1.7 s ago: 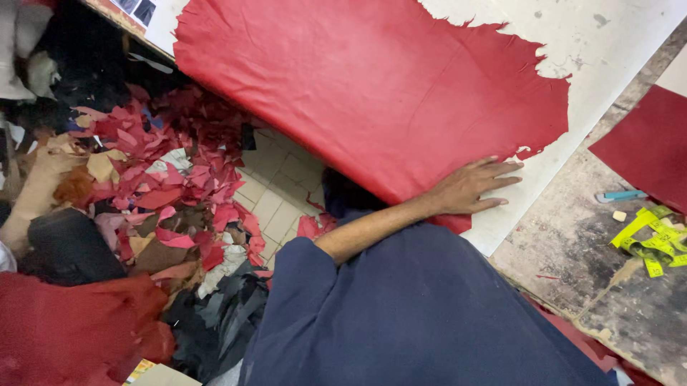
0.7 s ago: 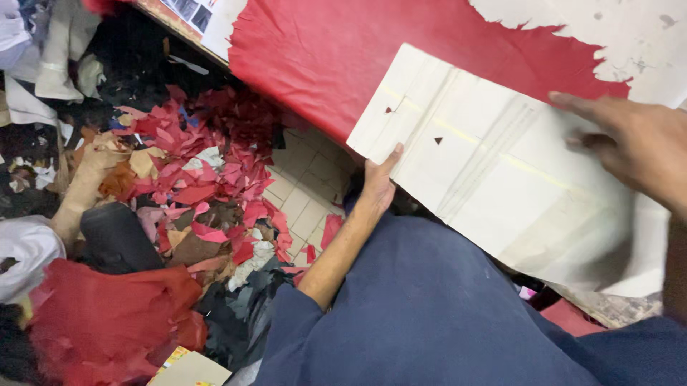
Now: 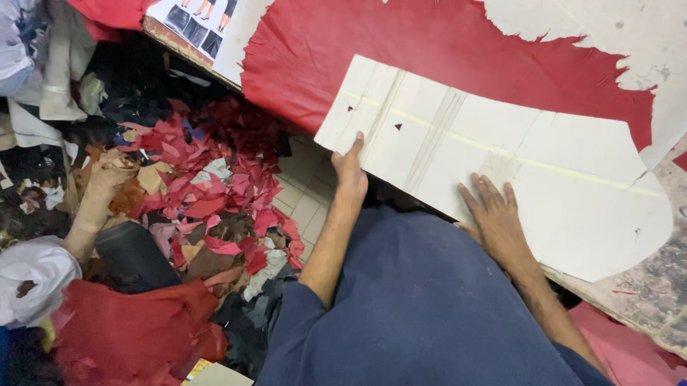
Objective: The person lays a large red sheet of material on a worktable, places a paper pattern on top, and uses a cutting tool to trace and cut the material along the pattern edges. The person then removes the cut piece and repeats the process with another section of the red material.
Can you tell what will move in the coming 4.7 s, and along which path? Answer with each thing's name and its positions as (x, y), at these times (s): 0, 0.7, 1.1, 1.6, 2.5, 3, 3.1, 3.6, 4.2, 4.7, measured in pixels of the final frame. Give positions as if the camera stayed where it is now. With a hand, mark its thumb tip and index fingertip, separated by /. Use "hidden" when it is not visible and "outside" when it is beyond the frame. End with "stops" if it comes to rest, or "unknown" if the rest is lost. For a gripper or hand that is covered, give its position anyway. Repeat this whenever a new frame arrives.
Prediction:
cardboard sleeve pattern: (494, 166) (446, 115) (470, 119) (488, 127) (484, 118) (417, 96) (418, 99) (431, 94) (441, 94) (466, 95)
small cream chalk piece: outside outside outside outside outside outside outside (679, 220) (588, 175) (572, 163)
left hand: (360, 132)/(351, 123) (313, 75)/(262, 57) (358, 59)/(328, 24) (365, 56)/(328, 22) (361, 41)/(320, 9) (358, 43)/(312, 7) (362, 43)/(316, 6) (368, 38)/(321, 1) (357, 21)/outside (352, 13)/outside
right hand: (456, 226)/(464, 186) (477, 217)/(493, 191) (539, 225)/(569, 212) (556, 213)/(586, 205) (554, 175)/(583, 163) (612, 210)/(643, 189) (666, 228)/(667, 213) (681, 218)/(679, 213) (586, 169)/(588, 171) (572, 165)/(573, 162)

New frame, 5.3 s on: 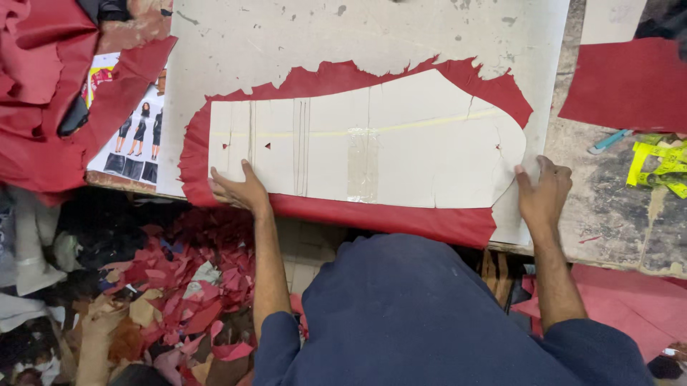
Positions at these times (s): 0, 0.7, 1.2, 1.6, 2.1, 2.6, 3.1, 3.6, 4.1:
red leather hide: (343, 79) (343, 79) (343, 79) (357, 163) (359, 152) (164, 108) (72, 118) stops
cardboard sleeve pattern: (367, 145) (366, 132) (543, 95) (549, 32) stops
red leather hide with a deep notch: hidden hidden hidden hidden hidden outside outside (400, 131) (379, 126)
small cream chalk piece: (533, 167) (564, 180) stops
left hand: (244, 160)/(209, 166) (232, 118)/(226, 111) (234, 128)/(199, 109) (226, 151)/(204, 147) (194, 152)/(202, 156) outside (216, 37)/(219, 14) (297, 94)/(329, 96) (306, 96)/(306, 83)
right hand: (528, 173)/(548, 158) (510, 176)/(554, 155) (604, 173)/(642, 155) (483, 126)/(481, 114) (489, 106)/(528, 67) (380, 58)/(379, 40) outside (530, 209)/(540, 208) (400, 182)/(400, 157)

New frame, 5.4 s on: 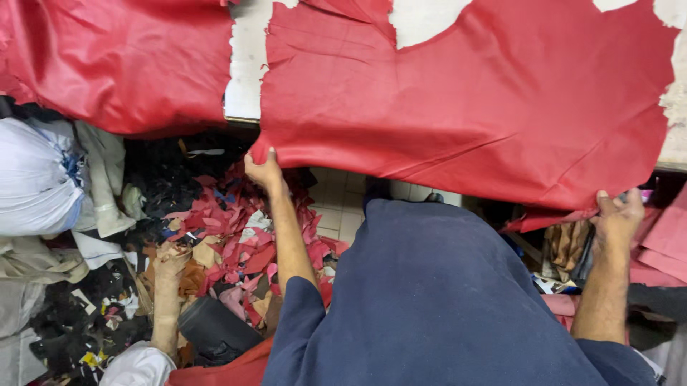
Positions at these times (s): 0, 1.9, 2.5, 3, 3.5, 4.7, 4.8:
red leather hide with a deep notch: (462, 107) (464, 104) (448, 90) (438, 74) (429, 75) (445, 89) (446, 88)
left hand: (272, 144)/(251, 141) (305, 42)/(296, 35) (308, 12)/(300, 5) outside (266, 76)/(241, 64) (354, 170)/(348, 149) (359, 175)/(352, 155)

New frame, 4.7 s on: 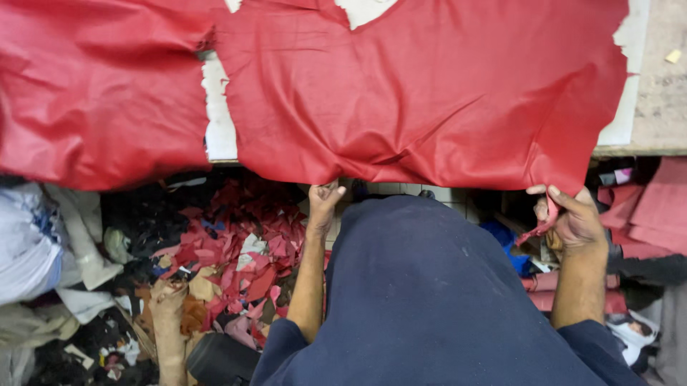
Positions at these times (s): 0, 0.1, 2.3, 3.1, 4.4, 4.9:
red leather hide with a deep notch: (419, 96) (420, 96) (366, 96) (389, 88) (414, 68) (414, 68)
left hand: (342, 185)/(333, 165) (348, 189)/(338, 170) (228, 133)/(219, 126) (312, 93)/(307, 53) (556, 151)/(557, 118) (448, 164)/(451, 153)
right hand: (553, 188)/(543, 181) (553, 184)/(543, 179) (458, 59)/(517, 24) (278, 166)/(259, 133) outside unknown

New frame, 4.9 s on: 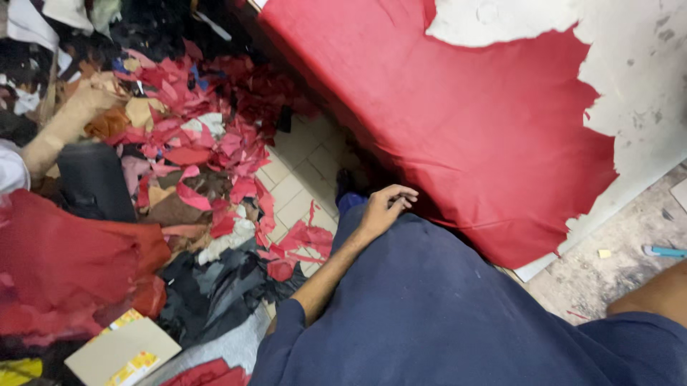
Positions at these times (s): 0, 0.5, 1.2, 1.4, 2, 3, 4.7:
cardboard sleeve pattern: (662, 79) (598, 46) (378, 101) (385, 108) (402, 118) (383, 75) (469, 92)
left hand: (405, 199)/(415, 193) (407, 133)/(416, 120) outside (268, 5)/outside (290, 26)/outside outside unknown

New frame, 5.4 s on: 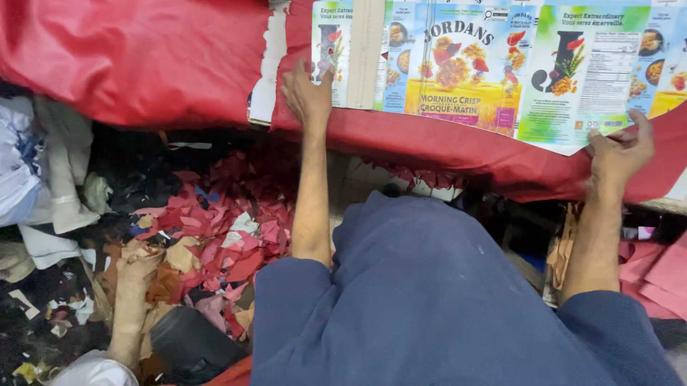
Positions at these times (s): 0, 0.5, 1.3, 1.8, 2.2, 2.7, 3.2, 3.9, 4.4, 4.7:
cardboard sleeve pattern: (499, 70) (498, 71) (565, 76) (500, 68) (490, 66) (489, 57) (445, 28) (491, 48) (529, 44) (632, 34)
left hand: (334, 75)/(303, 61) (340, 75)/(309, 50) (522, 146)/(538, 126) (333, 56)/(329, 46) (331, 67)/(309, 34) (428, 85)/(396, 37) (411, 94)/(385, 46) (422, 82)/(388, 30) (456, 45)/outside (518, 2)/outside
right hand: (589, 128)/(632, 102) (585, 131)/(622, 110) (584, 132)/(610, 116) (577, 127)/(608, 110) (578, 116)/(614, 100) (588, 116)/(639, 88) (495, 142)/(484, 129) (566, 126)/(572, 106) (602, 104)/(597, 93) outside

